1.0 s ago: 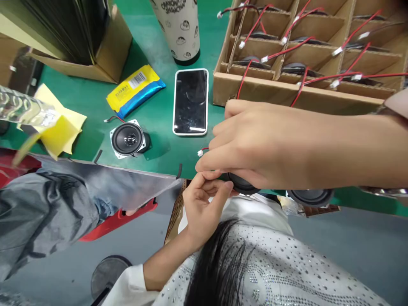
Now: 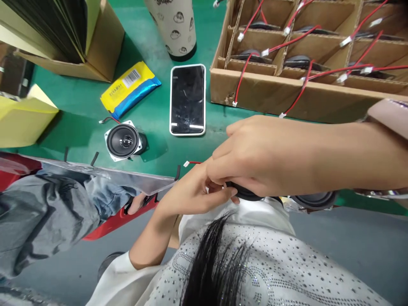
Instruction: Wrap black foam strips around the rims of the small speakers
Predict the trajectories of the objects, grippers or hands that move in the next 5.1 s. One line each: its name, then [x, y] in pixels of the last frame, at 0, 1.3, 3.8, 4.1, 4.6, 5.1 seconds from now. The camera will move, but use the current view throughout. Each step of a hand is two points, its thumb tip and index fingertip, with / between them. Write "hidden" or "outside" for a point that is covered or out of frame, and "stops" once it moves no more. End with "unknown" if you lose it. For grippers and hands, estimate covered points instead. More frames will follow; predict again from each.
small black speaker with red wire: [245, 189] [247, 180] outside outside outside outside
small black speaker with red wire: [314, 199] hidden hidden outside hidden hidden
left hand: [235, 192]/[241, 191] [229, 179]/[226, 186] outside outside unknown
right hand: [235, 174]/[235, 177] [263, 173]/[243, 165] unknown

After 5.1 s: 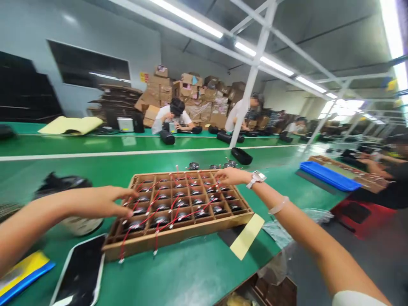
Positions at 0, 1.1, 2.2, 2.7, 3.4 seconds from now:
small black speaker with red wire: hidden [220, 212] hidden [170, 286] hidden
small black speaker with red wire: hidden [236, 208] [216, 254] stops
left hand: [128, 217]/[135, 203] [212, 208]/[213, 207] unknown
right hand: [216, 185]/[215, 181] [232, 199]/[238, 201] [231, 246]/[232, 240] [240, 237]/[241, 239] [342, 227]/[318, 208]

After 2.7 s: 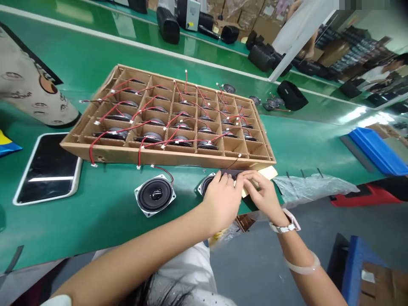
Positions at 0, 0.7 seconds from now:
right hand: [243, 179]/[242, 180] outside

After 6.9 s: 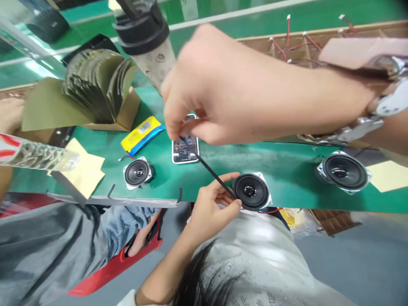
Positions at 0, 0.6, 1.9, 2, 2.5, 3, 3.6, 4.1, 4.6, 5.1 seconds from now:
small black speaker with red wire: [251, 191] [248, 190] [244, 186] stops
black foam strip: [210, 170] [214, 155] [218, 163] [218, 173] [203, 184] [214, 172] [221, 174] [218, 182] [219, 178] [223, 184]
left hand: [241, 202]/[240, 176] [237, 192]/[236, 179] [237, 202]/[242, 169] [239, 202]/[238, 167] [241, 203]/[236, 171] [236, 196]/[234, 170] [233, 192]/[228, 179] [235, 198]/[228, 192] [235, 202]/[239, 195] [236, 197]/[227, 174]

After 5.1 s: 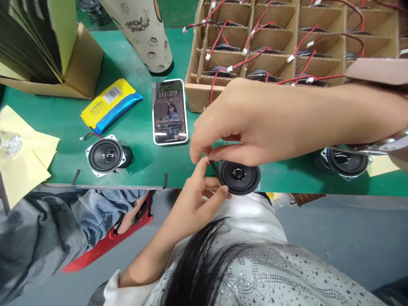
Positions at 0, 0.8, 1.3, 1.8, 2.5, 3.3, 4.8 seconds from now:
small black speaker with red wire: [240, 174] [234, 179] [234, 181] [233, 182] [232, 182] stops
black foam strip: [215, 172] [210, 181] [211, 181] [211, 182] [212, 183] hidden hidden
left hand: [229, 185]/[219, 159] [221, 185]/[207, 182] unknown

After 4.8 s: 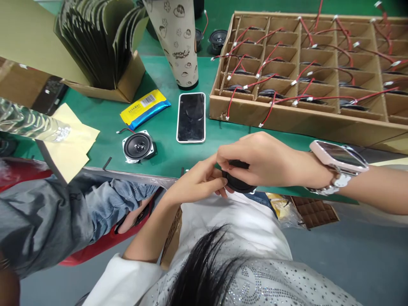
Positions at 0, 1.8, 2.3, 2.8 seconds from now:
small black speaker with red wire: [241, 176] [221, 153] stops
black foam strip: hidden hidden [380, 154] outside
right hand: [229, 165]/[232, 167] [374, 162]/[376, 154] [387, 153]/[370, 156] outside

